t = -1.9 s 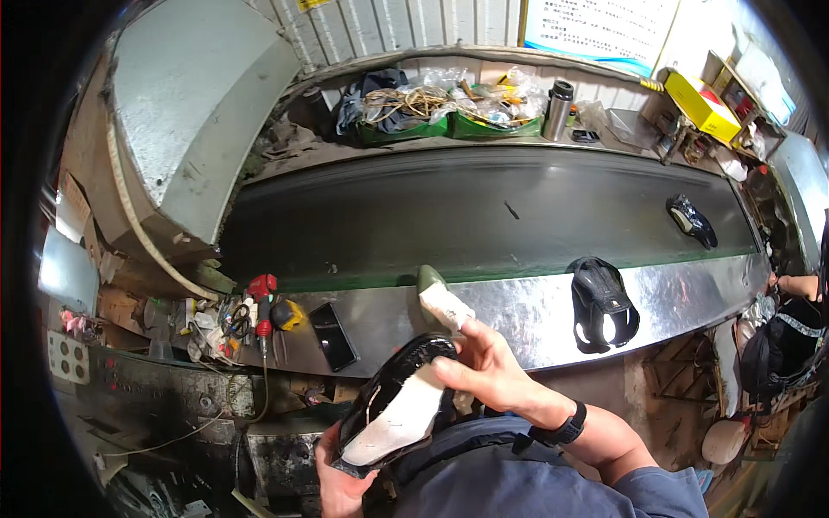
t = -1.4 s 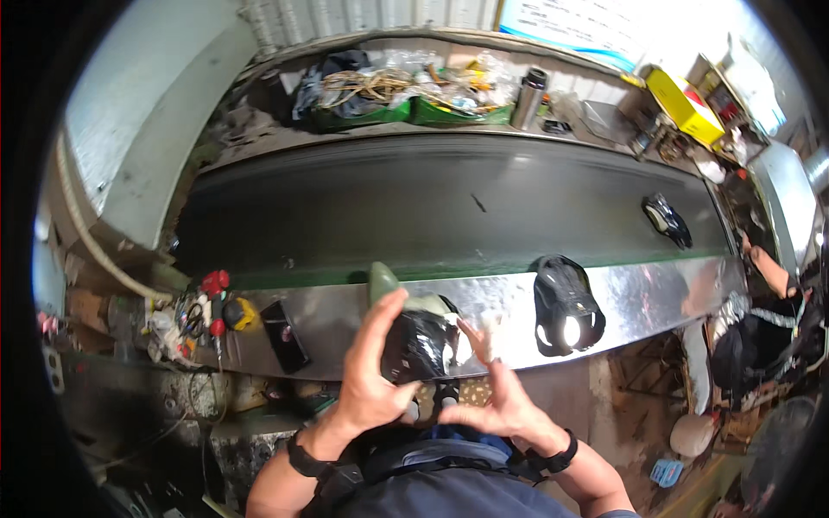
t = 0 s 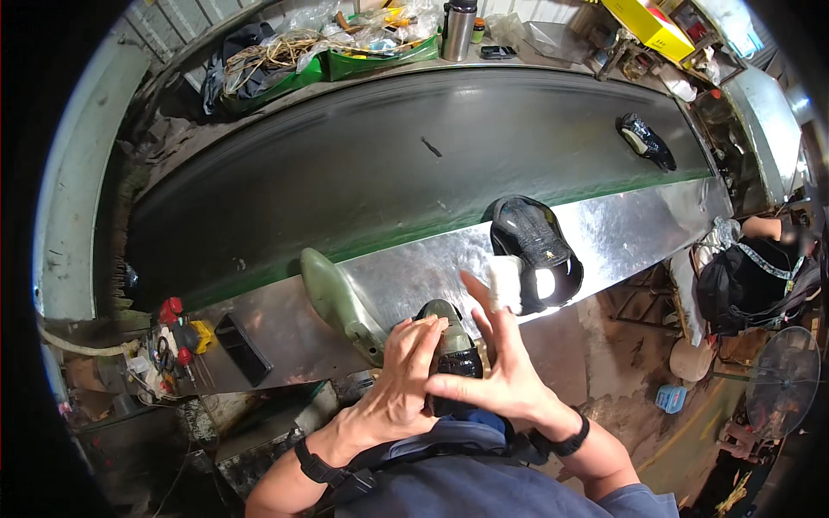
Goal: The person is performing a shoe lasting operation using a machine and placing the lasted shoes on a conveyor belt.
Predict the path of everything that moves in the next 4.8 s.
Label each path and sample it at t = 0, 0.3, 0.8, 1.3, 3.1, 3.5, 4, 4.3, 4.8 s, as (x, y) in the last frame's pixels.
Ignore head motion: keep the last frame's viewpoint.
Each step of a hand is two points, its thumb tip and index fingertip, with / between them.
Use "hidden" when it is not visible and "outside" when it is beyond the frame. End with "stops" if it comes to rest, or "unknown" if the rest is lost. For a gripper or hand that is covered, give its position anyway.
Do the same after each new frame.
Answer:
black shoe on green last: (449, 356) (465, 352) (395, 339) (371, 344) (600, 141) stops
green shoe last: (341, 304) (341, 304) (341, 304) (341, 304) (369, 291) (418, 268) (460, 265) (469, 278) (440, 263)
black leather shoe upper: (128, 276) (128, 276) (128, 276) (128, 276) (128, 276) (128, 276) (128, 276) (143, 264) (178, 239)
left hand: (449, 401)/(445, 327) (427, 373)/(382, 298) (310, 300)/(320, 288) (265, 328)/(273, 300) (391, 309)/(346, 279) (456, 288)/(406, 255) (174, 258)/(159, 255) (155, 280)/(141, 270) (143, 251)/(145, 241)
right hand: (434, 393)/(472, 288) (474, 393)/(507, 326) (450, 454)/(477, 362) (432, 458)/(464, 385) (448, 329)/(459, 324) (497, 287)/(500, 291) (463, 311)/(487, 279) (462, 318)/(492, 285) (434, 302)/(470, 252)

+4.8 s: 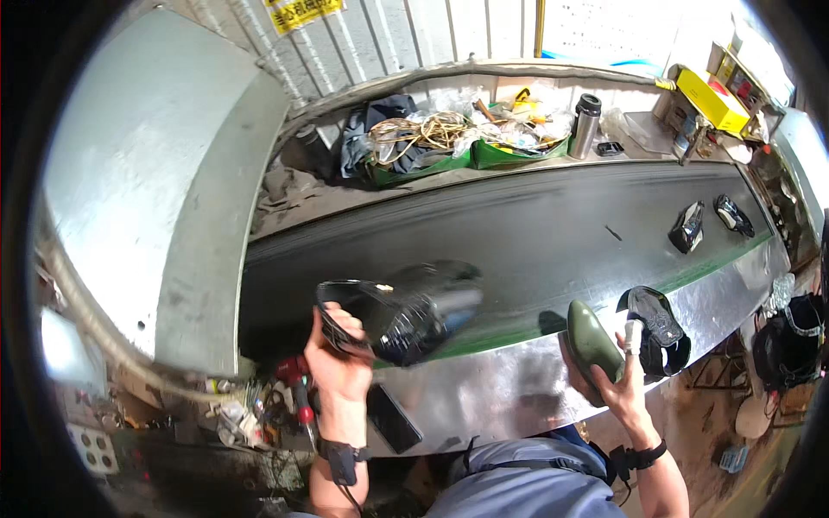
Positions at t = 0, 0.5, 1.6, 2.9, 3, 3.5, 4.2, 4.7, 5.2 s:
green shoe last: (593, 344) (595, 346) (595, 346) (595, 346) (595, 346) (586, 355) (605, 405) (589, 447) outside
black leather shoe upper: (655, 329) (655, 329) (655, 329) (655, 329) (652, 330) (600, 365) (591, 388) (546, 417) outside
black leather shoe upper: (399, 315) (474, 457) (526, 479) (442, 394) stops
left hand: (315, 313)/(324, 303) (345, 459)/(401, 463) (458, 469)/(492, 471) (492, 404)/(477, 404) (522, 378)/(515, 367) (579, 311)/(574, 315) (584, 346)/(554, 335) (529, 368)/(507, 369) outside
right hand: (595, 375)/(622, 335) (576, 452)/(608, 392) (567, 506)/(574, 472) (663, 379)/(671, 348) (661, 380)/(662, 352) (613, 426)/(619, 407) (605, 436)/(626, 389) (604, 424)/(596, 382) outside

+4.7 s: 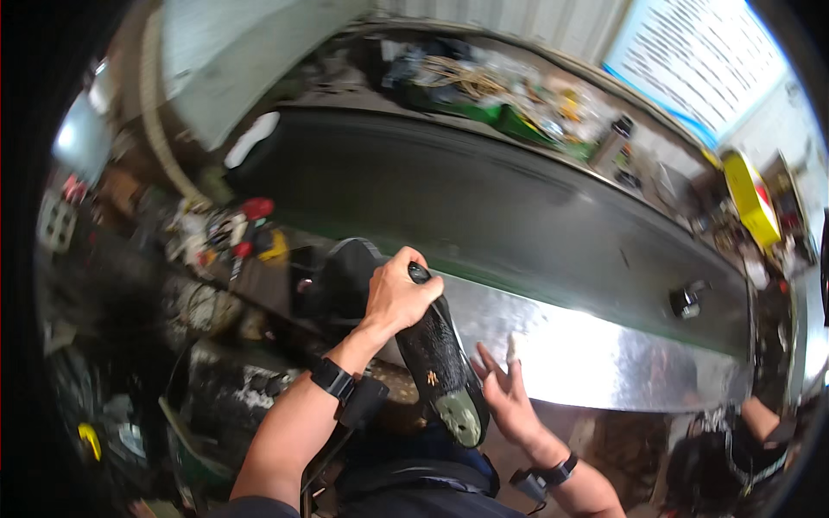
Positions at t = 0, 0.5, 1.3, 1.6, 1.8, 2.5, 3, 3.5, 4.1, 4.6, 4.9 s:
green shoe last: (453, 404) (231, 511) (168, 474) (172, 471) (177, 468) (180, 469) (183, 468) (178, 467) stops
black leather shoe upper: (431, 352) (193, 472) (143, 448) (149, 446) (154, 444) (160, 440) stops
left hand: (436, 282)/(417, 275) (132, 420)/(139, 421) (149, 473)/(152, 463) (155, 469)/(160, 465) (161, 467)/(166, 465) (165, 466)/(167, 460) (164, 468)/(162, 449) (163, 472)/(163, 453) (204, 508)/(205, 502) (289, 514)/(289, 510) outside
right hand: (478, 384)/(497, 350) (198, 457)/(199, 447) (144, 441)/(146, 435) (145, 434)/(148, 425) (148, 434)/(151, 422) (149, 432)/(154, 430) (159, 432)/(166, 434) (158, 434)/(168, 441) (198, 405)/(204, 396) (310, 379)/(312, 375) (268, 370)/(273, 366)

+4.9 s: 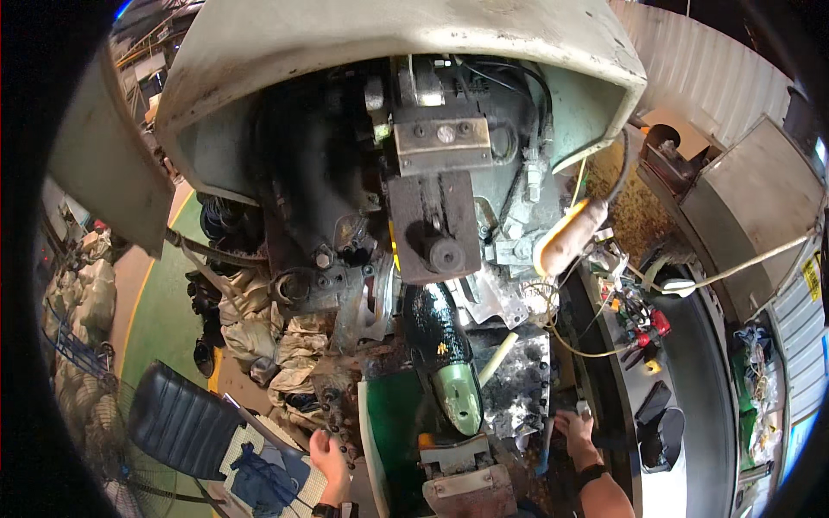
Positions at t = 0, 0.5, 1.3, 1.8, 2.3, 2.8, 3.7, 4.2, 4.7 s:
green shoe last: (456, 392) (449, 372) (432, 373) (433, 374) (438, 379) (447, 383) (464, 378) (486, 506) outside
black leather shoe upper: (434, 326) (428, 326) (415, 323) (419, 326) (426, 331) (434, 331) (447, 340) (479, 490) outside
left hand: (334, 438)/(322, 429) (488, 386)/(414, 351) (466, 388)/(406, 351) (467, 387)/(407, 349) (474, 402)/(413, 356) (398, 395)/(385, 377) (392, 390)/(392, 379) (433, 467)/(495, 454) (566, 500)/(585, 491)
right hand: (564, 412)/(565, 411) (518, 388)/(528, 395) (512, 387)/(525, 399) (512, 387)/(521, 395) (513, 383)/(521, 394) (513, 385)/(516, 385) (441, 409)/(479, 365) (568, 478)/(530, 457) (610, 487)/(611, 482)

